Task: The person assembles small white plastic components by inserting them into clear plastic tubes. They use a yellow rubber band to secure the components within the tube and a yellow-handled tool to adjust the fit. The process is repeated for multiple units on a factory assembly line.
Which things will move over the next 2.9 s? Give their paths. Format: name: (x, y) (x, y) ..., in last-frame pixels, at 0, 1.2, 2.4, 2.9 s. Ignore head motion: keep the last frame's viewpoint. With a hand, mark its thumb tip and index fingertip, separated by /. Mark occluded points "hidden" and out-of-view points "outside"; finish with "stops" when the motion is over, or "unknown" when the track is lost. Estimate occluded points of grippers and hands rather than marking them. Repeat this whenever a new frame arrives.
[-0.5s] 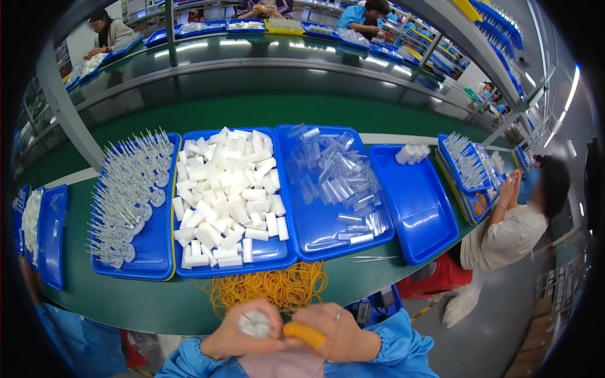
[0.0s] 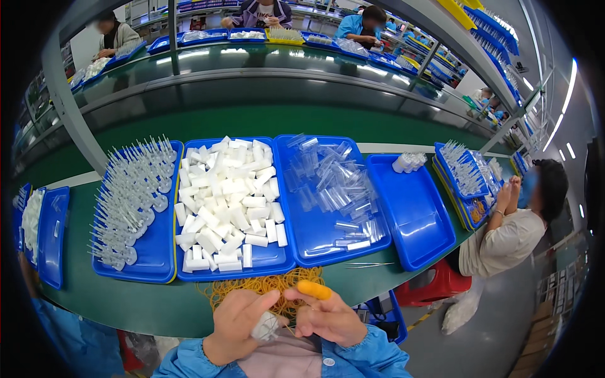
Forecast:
bundle of clear tubes with white components: (266, 327) (242, 288) (266, 299) (260, 302)
yellow rubber band: (286, 327) (246, 289) (264, 304) (259, 305)
metal tweezers: (370, 265) (360, 273) (300, 264) (290, 266)
left hand: (277, 321)/(273, 290) (235, 291)/(249, 258) (280, 318)/(268, 275) (279, 316)/(264, 274)
right hand: (317, 312)/(297, 286) (367, 276)/(370, 268) (298, 277)/(290, 270) (287, 278)/(281, 275)

